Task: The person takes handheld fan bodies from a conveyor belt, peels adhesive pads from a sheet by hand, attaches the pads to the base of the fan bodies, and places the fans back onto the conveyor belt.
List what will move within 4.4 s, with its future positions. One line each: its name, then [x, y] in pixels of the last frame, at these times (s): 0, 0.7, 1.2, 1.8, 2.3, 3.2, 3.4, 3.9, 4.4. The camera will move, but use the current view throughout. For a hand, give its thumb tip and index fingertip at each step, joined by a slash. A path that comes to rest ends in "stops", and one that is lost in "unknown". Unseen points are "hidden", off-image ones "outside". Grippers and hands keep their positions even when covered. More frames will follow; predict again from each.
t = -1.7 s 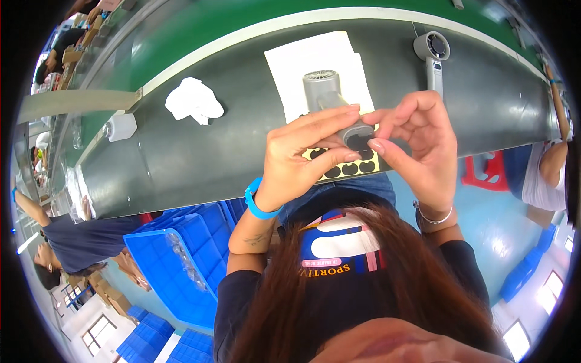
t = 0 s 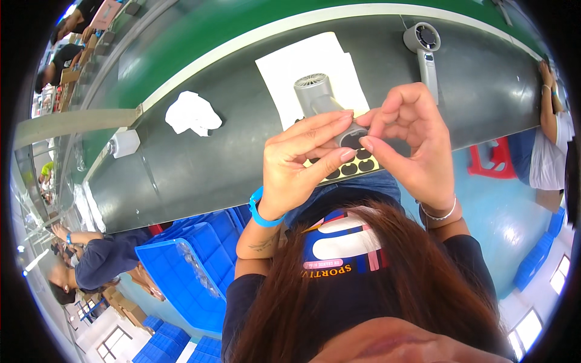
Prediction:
gray handheld fan body: [327, 109] [319, 111] outside outside outside [189, 7] stops
gray handheld fan body: outside outside outside outside outside outside outside outside [308, 102]
black oval adhesive pad: [355, 142] [338, 138] [240, 1] hidden hidden [197, 14] stops
black oval adhesive pad: hidden hidden hidden hidden [329, 88] outside outside hidden [352, 99]
left hand: [347, 157]/[348, 118] [333, 143]/[340, 114] outside outside [232, 3]/outside [256, 64]/[261, 42] unknown
right hand: [366, 141]/[383, 107] [354, 151]/[359, 113] [334, 106]/[330, 95] [313, 128]/[312, 125] [342, 83]/[341, 79] outside outside unknown

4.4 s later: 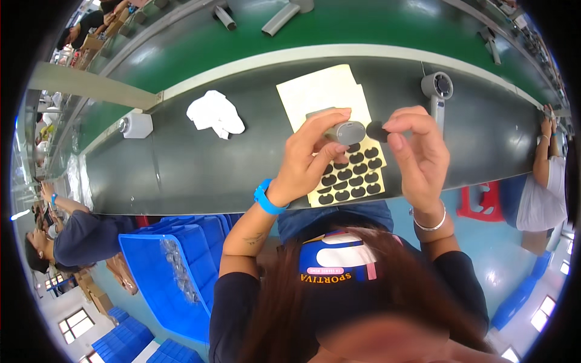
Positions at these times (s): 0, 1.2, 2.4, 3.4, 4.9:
gray handheld fan body: [334, 127] [333, 147] [332, 149] [333, 141] [334, 145]
black oval adhesive pad: [378, 132] [386, 175] [375, 162] [376, 157] [381, 141]
left hand: [338, 144]/[345, 116] [340, 180]/[344, 146] [336, 182]/[342, 152] [342, 182]/[350, 154] [355, 185]/[364, 160]
right hand: [388, 139]/[389, 126] [394, 177]/[397, 172] [381, 161]/[387, 155] [384, 155]/[398, 147] [389, 142]/[400, 137]

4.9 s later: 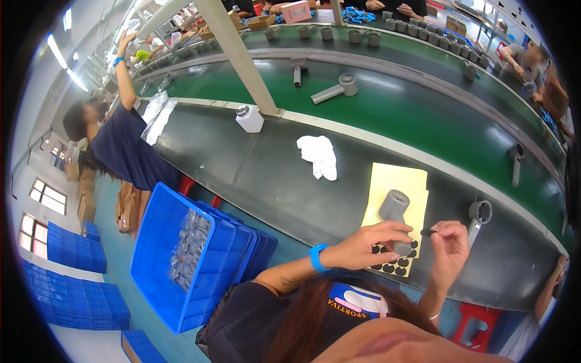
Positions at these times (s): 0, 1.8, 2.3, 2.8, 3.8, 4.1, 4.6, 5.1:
black oval adhesive pad: [428, 232] hidden [425, 233] [421, 240] [405, 240] [407, 241] stops
left hand: [395, 257]/[410, 242] [393, 262]/[408, 246] [392, 249]/[408, 232] [391, 250]/[407, 231] [390, 245]/[405, 220] [393, 245]/[407, 222] [397, 246]/[411, 227] [398, 247]/[411, 228]

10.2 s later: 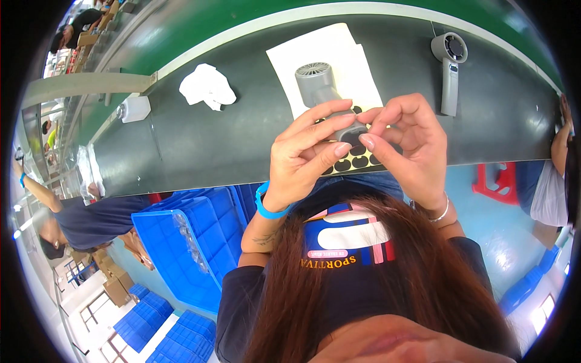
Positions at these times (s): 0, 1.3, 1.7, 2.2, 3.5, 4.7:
black oval adhesive pad: [353, 138] [353, 135] [353, 134] hidden hidden [340, 127]
left hand: [344, 145]/[350, 115] [344, 146]/[346, 108] [346, 147]/[346, 109] [346, 149]/[346, 109] [345, 147]/[346, 110] [335, 133]/[339, 109]

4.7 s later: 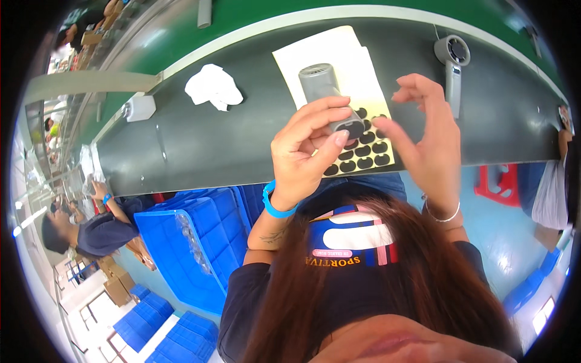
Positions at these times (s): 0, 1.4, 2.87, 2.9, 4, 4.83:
gray handheld fan body: [328, 99] [169, 2] hidden hidden hidden hidden
gray handheld fan body: hidden hidden [311, 125] [316, 120] [327, 105] [333, 112]
black oval adhesive pad: hidden hidden [367, 111] [367, 111] [358, 133] [353, 142]
left hand: [344, 136]/[348, 112] outside/[164, 0] [306, 77]/[325, 87] [312, 75]/[331, 87] [332, 134]/[338, 108] [344, 157]/[346, 118]
right hand: [389, 122]/[395, 88] [389, 6]/outside [379, 111]/[380, 103] [376, 112]/[377, 105] [376, 133]/[396, 98] [368, 141]/[391, 113]

